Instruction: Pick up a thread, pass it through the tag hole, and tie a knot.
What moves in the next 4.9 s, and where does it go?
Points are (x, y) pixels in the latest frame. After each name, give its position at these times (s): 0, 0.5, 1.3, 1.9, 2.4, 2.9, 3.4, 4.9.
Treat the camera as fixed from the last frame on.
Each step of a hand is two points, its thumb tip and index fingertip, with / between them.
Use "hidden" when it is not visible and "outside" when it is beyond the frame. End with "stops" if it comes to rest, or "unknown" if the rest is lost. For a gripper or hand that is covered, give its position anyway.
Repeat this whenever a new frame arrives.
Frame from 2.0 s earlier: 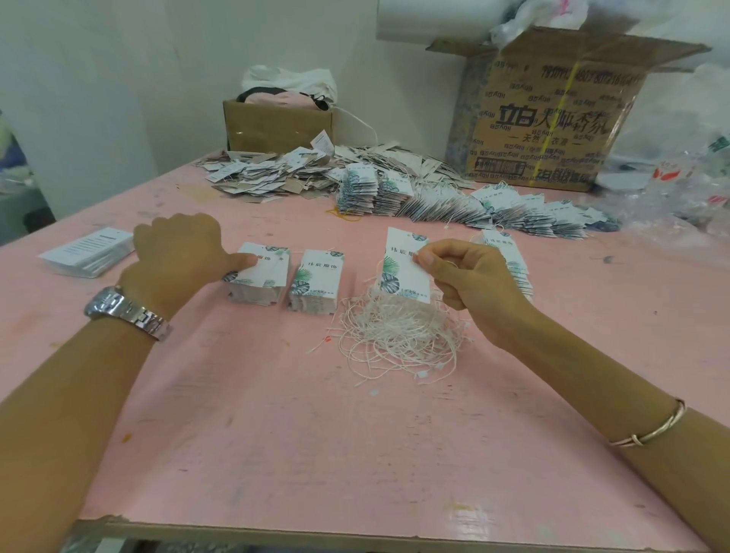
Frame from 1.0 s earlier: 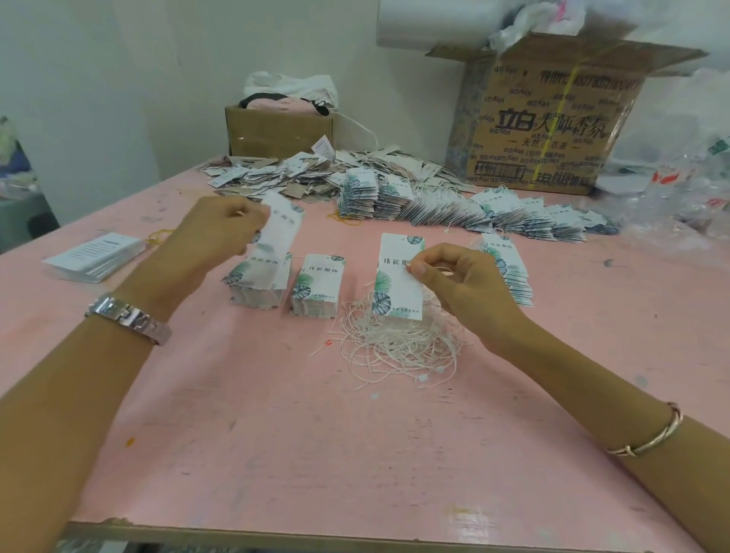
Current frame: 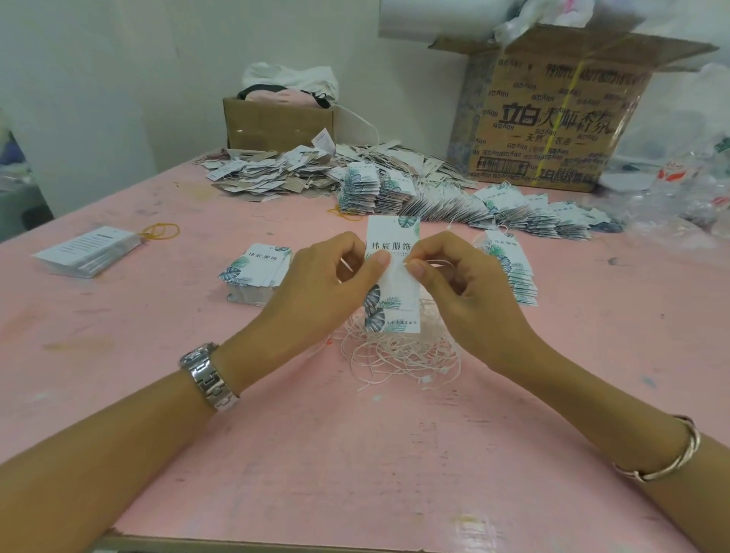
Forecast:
wide leaf-print paper tag: (395, 287) (391, 290) (403, 305) (399, 306) (397, 319) (398, 320) (397, 318) (395, 330)
narrow leaf-print paper tag: (390, 268) (389, 282) (399, 300) (395, 301) (391, 316) (385, 313) (386, 315) (383, 327)
white tag thread: (406, 262) (431, 234) hidden hidden (406, 257) (416, 262) (425, 268) (411, 269)
left hand: (386, 249)/(365, 275) (384, 246)/(392, 261) (400, 266)/(407, 281) (402, 260)/(403, 235) (402, 258)/(402, 258) (395, 263)/(391, 266) (393, 275)/(384, 268) (408, 272)/(405, 260)
right hand: (409, 264)/(408, 267) (433, 235)/(433, 237) (417, 265)/(413, 258) (420, 263)/(413, 265) (415, 269)/(403, 271) (433, 268)/(441, 274) (457, 273)/(459, 277) (442, 257)/(432, 249)

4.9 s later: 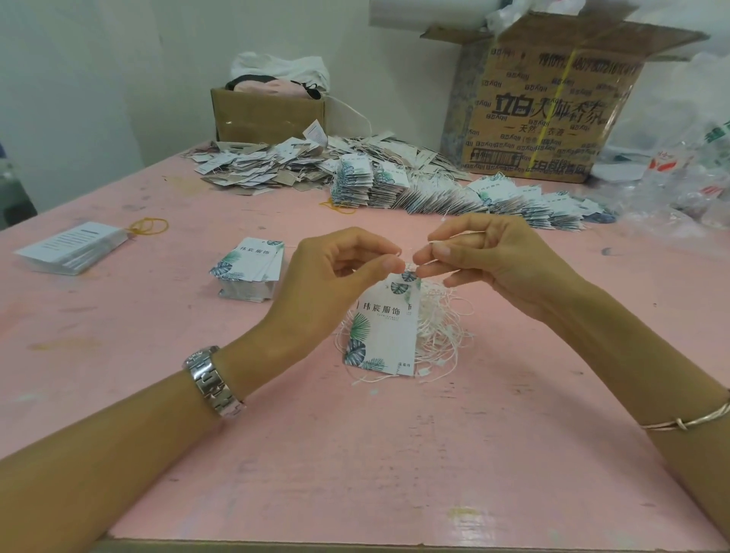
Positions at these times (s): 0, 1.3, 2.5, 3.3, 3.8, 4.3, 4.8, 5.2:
wide leaf-print paper tag: (391, 323) (390, 327) (391, 330) (373, 323) (377, 308) (406, 259) (385, 242) (383, 241)
narrow leaf-print paper tag: (379, 320) (377, 326) (378, 329) (366, 316) (371, 304) (403, 256) (382, 239) (379, 238)
white tag thread: (407, 261) (408, 271) (401, 274) (350, 240) (341, 231) (402, 204) hidden hidden
left hand: (403, 264)/(400, 252) (409, 276)/(405, 280) (402, 281)/(398, 283) (335, 200)/(334, 207) (315, 197)/(314, 203) (371, 220)/(377, 260) (365, 234)/(369, 243) (360, 236)/(366, 242)
right hand: (438, 249)/(428, 241) (416, 270)/(413, 274) (407, 274)/(405, 275) (375, 297)/(380, 240) (386, 282)/(380, 273) (419, 246)/(416, 233) (411, 252)/(409, 218) (408, 260)/(411, 252)

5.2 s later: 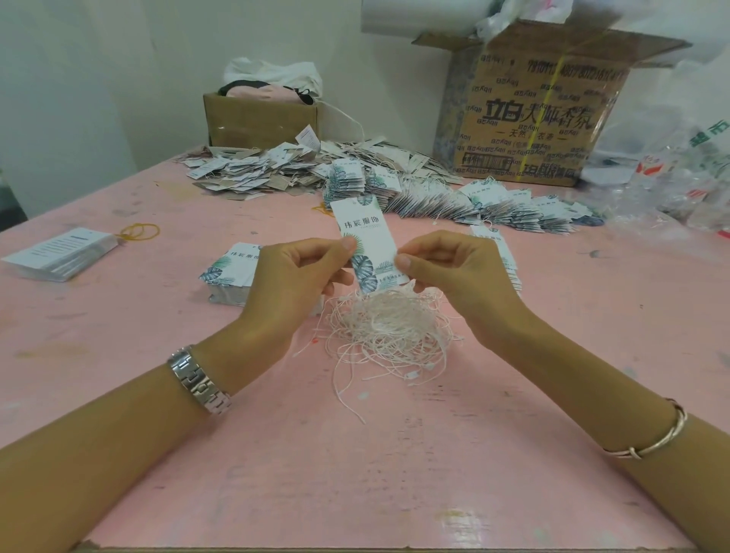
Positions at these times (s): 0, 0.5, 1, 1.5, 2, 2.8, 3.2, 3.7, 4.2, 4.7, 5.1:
wide leaf-print paper tag: (371, 246) (490, 228) (494, 244) (493, 246) (492, 243) (492, 243) hidden hidden hidden hidden hidden
narrow leaf-print paper tag: (367, 243) (489, 225) (493, 240) (490, 242) (489, 241) (489, 241) hidden hidden hidden hidden hidden
white tag thread: hidden hidden hidden hidden hidden (407, 300) (400, 278) (391, 260) (428, 230) (416, 224) (403, 263)
left hand: (350, 241)/(356, 247) (365, 244)/(363, 238) (371, 246)/(369, 241) (373, 253)/(371, 248) (379, 269)/(378, 273) (395, 292)/(402, 275) (394, 278)/(409, 274) (380, 247)/(378, 248) (395, 275)/(393, 279) (368, 239)/(369, 243) (363, 236)/(370, 239)
right hand: (397, 264)/(400, 256) (506, 237)/(510, 229) (512, 249)/(510, 244) (502, 242)/(500, 238) (404, 273)/(420, 292) (401, 297)/(418, 313) (401, 275)/(409, 278) (399, 273)/(411, 287) (465, 193)/(465, 212) (482, 204)/(481, 224) (429, 275)/(433, 283)

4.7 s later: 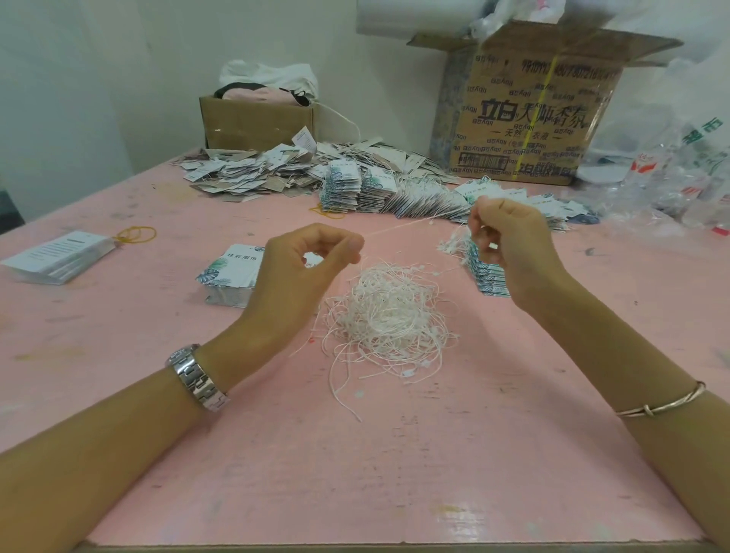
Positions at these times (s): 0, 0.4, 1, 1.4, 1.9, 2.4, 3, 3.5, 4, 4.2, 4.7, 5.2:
white tag thread: (411, 223) (398, 263) (399, 263) (382, 257) (373, 259) (376, 259) (375, 259) (392, 258) hidden hidden hidden (387, 258)
wide leaf-print paper tag: hidden hidden hidden hidden (302, 273) (306, 268) (309, 248) (387, 268) (388, 263) (387, 264) (385, 264) (381, 265)
narrow leaf-print paper tag: hidden hidden hidden hidden hidden hidden hidden (240, 266) (240, 266) (240, 265) (247, 218) (359, 251)
left hand: (362, 239)/(363, 243) (357, 236)/(365, 239) (384, 264)/(385, 274) (361, 282)/(351, 259) (303, 309)/(287, 269) (308, 282)/(299, 259) (319, 235)/(308, 231) (385, 284)/(365, 278) (252, 241)/(194, 264) (243, 255)/(182, 270) (227, 189)/(213, 228) (345, 236)/(338, 262)
right hand: (476, 203)/(475, 223) (425, 275)/(429, 282) (385, 273)/(384, 263) (396, 255)/(396, 256) (391, 262)/(391, 262) (393, 260)/(396, 265) (393, 260)/(394, 267) (396, 259)/(395, 263) (402, 256)/(402, 259) (400, 257)/(401, 259) (399, 260)/(401, 262) (391, 261)/(392, 260)

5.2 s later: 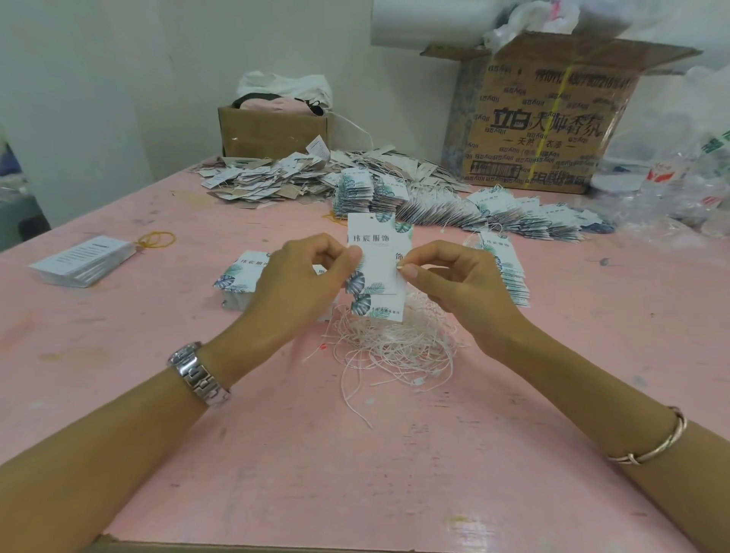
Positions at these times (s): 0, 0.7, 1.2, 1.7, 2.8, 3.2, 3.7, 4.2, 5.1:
white tag thread: (399, 267) (391, 276) (393, 276) (423, 236) (410, 256) (404, 264) (401, 269) (418, 264) (403, 264)
wide leaf-print paper tag: (394, 274) (381, 282) (380, 278) (385, 285) (392, 307) (388, 323) stops
narrow leaf-print paper tag: (372, 260) (371, 272) (372, 271) (379, 276) (384, 300) (380, 317) (383, 321) (383, 313) (373, 316)
left hand: (358, 244)/(351, 270) (364, 247)/(369, 262) (367, 250)/(366, 250) (376, 255)/(376, 253) (395, 268)/(373, 244) (399, 268)/(400, 258) (399, 272)/(390, 271) (379, 267)/(375, 270) (391, 247)/(395, 230)
right hand: (403, 270)/(404, 269) (397, 278)/(394, 276) (397, 281)/(395, 279) (427, 240)/(427, 240) (409, 269)/(399, 265) (408, 277)/(399, 273) (405, 284)/(398, 283) (446, 254)/(444, 265) (446, 239)/(426, 232)

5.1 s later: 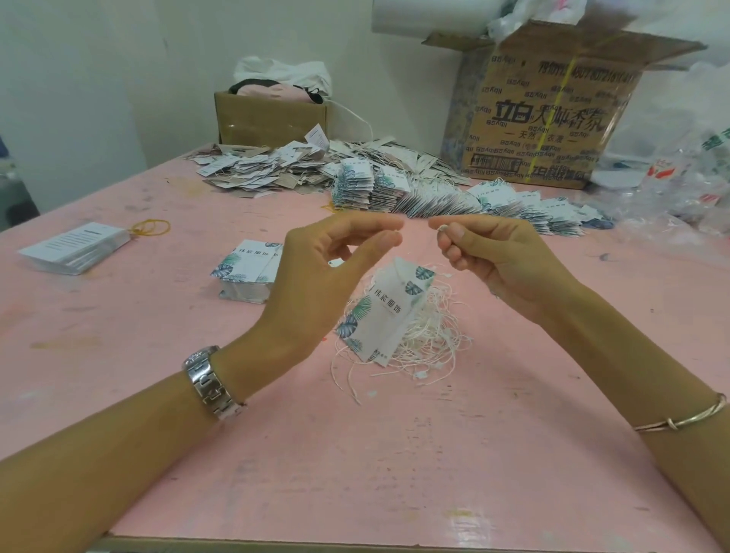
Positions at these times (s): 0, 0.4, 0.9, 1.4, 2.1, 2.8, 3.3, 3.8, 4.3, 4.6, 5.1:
white tag thread: (407, 255) (419, 248) (415, 246) (410, 251) (410, 253) (405, 253) (405, 260) (402, 259) (408, 246) (376, 223) (355, 220)
wide leaf-print paper tag: (395, 315) (399, 314) (399, 314) (400, 314) (400, 316) (399, 315) (394, 318) (395, 318) (398, 318) (380, 311) (360, 303)
narrow leaf-print paper tag: (378, 308) (382, 308) (383, 308) (384, 310) (383, 311) (383, 310) (384, 313) (386, 314) (386, 312) (369, 303) (351, 296)
left hand: (397, 237)/(401, 219) (408, 249)/(407, 248) (405, 250)/(408, 250) (407, 255)/(406, 257) (407, 259)/(407, 263) (405, 257)/(406, 261) (404, 257)/(401, 263) (400, 259)/(397, 262) (412, 251)/(410, 253) (372, 207)/(374, 207) (319, 175)/(325, 181)
right hand: (452, 231)/(430, 223) (444, 231)/(432, 217) (427, 249)/(426, 233) (418, 256)/(415, 238) (418, 258)/(415, 242) (408, 258)/(410, 247) (411, 265)/(412, 254) (409, 268)/(407, 253) (414, 253)/(411, 237) (392, 261)/(410, 220) (377, 280)/(399, 243)

